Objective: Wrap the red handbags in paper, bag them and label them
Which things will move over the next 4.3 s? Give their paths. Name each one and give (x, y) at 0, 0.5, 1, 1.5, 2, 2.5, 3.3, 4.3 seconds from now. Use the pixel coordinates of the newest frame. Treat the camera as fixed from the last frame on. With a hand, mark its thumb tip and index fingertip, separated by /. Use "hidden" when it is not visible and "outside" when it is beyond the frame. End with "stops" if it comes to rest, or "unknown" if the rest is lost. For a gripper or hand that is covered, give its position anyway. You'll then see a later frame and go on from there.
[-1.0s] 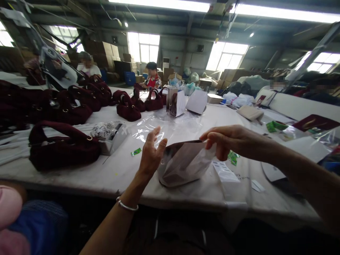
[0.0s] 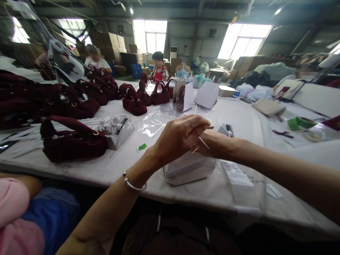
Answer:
red handbag wrapped in white paper: (190, 159) (190, 155) (190, 153) (189, 158) (189, 159) (184, 155) (189, 154) (197, 152)
clear plastic bag: (189, 157) (191, 148) (190, 149) (191, 154) (193, 154) (187, 151) (190, 151) (196, 147)
left hand: (206, 127)/(211, 128) (194, 120)/(192, 104) (173, 131)/(172, 128) (175, 139)/(177, 144) (180, 124)/(182, 125) (161, 120)/(170, 121) (162, 135)/(161, 132) (153, 127)/(152, 129)

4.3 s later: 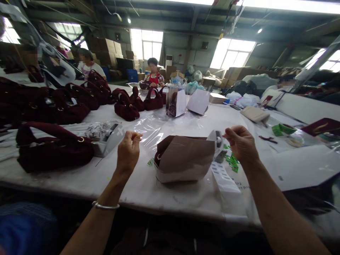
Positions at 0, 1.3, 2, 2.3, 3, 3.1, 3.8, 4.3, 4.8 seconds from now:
red handbag wrapped in white paper: (184, 159) (183, 159) (183, 160) (182, 159) (185, 144) (185, 145) (183, 140) (179, 166) (179, 163)
clear plastic bag: (183, 154) (184, 156) (183, 157) (182, 157) (184, 142) (186, 142) (187, 138) (181, 175) (179, 174)
left hand: (140, 135)/(139, 136) (176, 140)/(171, 131) (174, 142)/(171, 142) (171, 138)/(166, 136) (162, 112)/(161, 116) (171, 125)/(169, 121) (171, 141)/(176, 138) (163, 212)/(173, 186) (178, 191)/(178, 191)
right hand: (226, 129)/(231, 132) (215, 140)/(213, 135) (199, 144)/(200, 142) (203, 142)/(202, 138) (205, 126)/(205, 124) (207, 127)/(207, 126) (207, 142)/(207, 138) (203, 190)/(195, 189) (202, 192)/(193, 188)

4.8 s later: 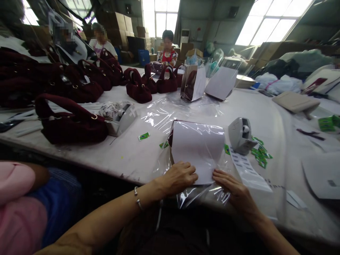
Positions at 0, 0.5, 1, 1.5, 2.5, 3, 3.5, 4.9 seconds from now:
red handbag wrapped in white paper: (197, 150) (196, 149) (196, 143) (194, 148) (197, 149) (192, 148) stops
clear plastic bag: (195, 161) (200, 162) (199, 154) (197, 158) (197, 160) (191, 158) (193, 159) (195, 161)
small green packet: (164, 145) (164, 145) (180, 151) (211, 163) (194, 150) (193, 127) (194, 126) (194, 147)
left hand: (195, 179)/(194, 179) (193, 182)/(197, 178) (193, 183)/(201, 172) (191, 208)/(200, 183) (192, 194)/(210, 185) (186, 199)/(204, 192) (185, 197)/(201, 189) (192, 187)/(194, 182)
right hand: (222, 184)/(212, 178) (189, 155)/(181, 150) (159, 148)/(160, 150) (215, 165)/(213, 157) (190, 168)/(185, 153) (185, 139)/(188, 126) (187, 144)/(190, 132) (191, 163)/(187, 155)

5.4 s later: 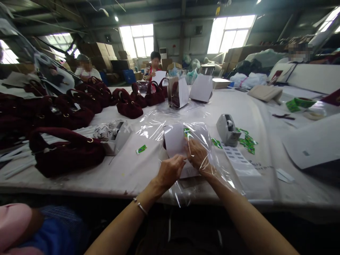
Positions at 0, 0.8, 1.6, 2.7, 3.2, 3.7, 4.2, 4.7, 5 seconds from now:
red handbag wrapped in white paper: (184, 145) (187, 148) (188, 147) (190, 148) (188, 150) (189, 149) (190, 149) stops
clear plastic bag: (187, 156) (191, 157) (191, 157) (191, 161) (187, 161) (189, 159) (190, 158) (195, 156) (195, 156)
left hand: (184, 161)/(186, 160) (191, 148)/(192, 135) (186, 152)/(189, 141) (162, 173)/(160, 180) (157, 177)/(154, 177) (155, 185)/(161, 183) (158, 177)/(162, 179) (184, 156)/(183, 156) (184, 157)/(183, 156)
right hand: (186, 146)/(183, 139) (198, 200)/(188, 188) (186, 175)/(186, 156) (186, 158)/(189, 152) (189, 179)/(187, 158) (197, 206)/(186, 167) (193, 203)/(186, 184) (193, 189)/(189, 185) (195, 184)/(193, 180)

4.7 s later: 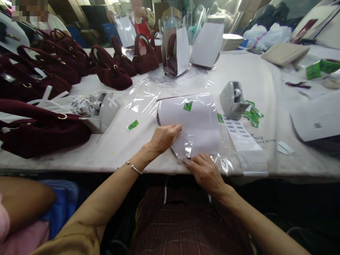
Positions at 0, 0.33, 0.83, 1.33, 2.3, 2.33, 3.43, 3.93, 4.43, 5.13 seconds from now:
red handbag wrapped in white paper: (189, 126) (189, 126) (187, 126) (185, 126) (187, 126) (186, 126) (187, 123) (186, 123) (187, 125) (182, 116)
clear plastic bag: (192, 132) (193, 132) (190, 133) (189, 133) (191, 134) (190, 134) (190, 131) (189, 130) (192, 132) (185, 125)
small green packet: (188, 106) (188, 106) (188, 106) (188, 106) (188, 106) (188, 106) (188, 106) (188, 106) (187, 103) (183, 97)
left hand: (180, 132)/(179, 132) (180, 133)/(178, 131) (176, 129)/(177, 131) (175, 128)/(177, 130) (176, 129)/(178, 129) (176, 129)/(178, 129) (177, 129)/(178, 131) (177, 133)/(179, 128) (168, 127)/(153, 118) (179, 137)/(179, 137)
right hand: (188, 164)/(184, 160) (191, 161)/(189, 157) (256, 106)/(256, 105) (248, 96)/(248, 102) (214, 125)/(213, 128) (208, 127)/(208, 131) (196, 125)/(204, 125) (188, 129)/(197, 129) (212, 119)/(213, 118) (218, 152)/(218, 139)

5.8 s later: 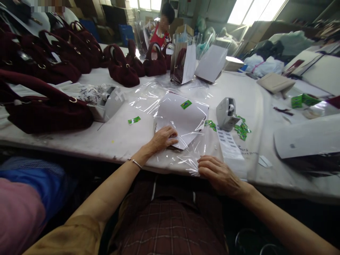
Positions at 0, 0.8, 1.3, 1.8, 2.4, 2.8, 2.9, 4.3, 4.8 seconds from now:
clear plastic bag: (183, 130) (182, 127) (184, 127) (183, 121) (181, 119) (182, 118) (182, 119) (180, 120) (180, 121)
left hand: (177, 140)/(176, 137) (174, 150)/(178, 145) (174, 150)/(179, 145) (185, 153)/(182, 145) (176, 136)/(174, 137) (174, 133)/(173, 133) (176, 134)/(174, 132) (175, 139)/(172, 138) (173, 138)/(176, 137)
right hand: (204, 170)/(198, 173) (197, 163)/(189, 159) (209, 158)/(198, 160) (193, 137)/(192, 139) (192, 135)/(191, 136) (179, 127)/(178, 124) (179, 126)/(177, 122) (180, 129)/(181, 131) (186, 128)/(186, 125)

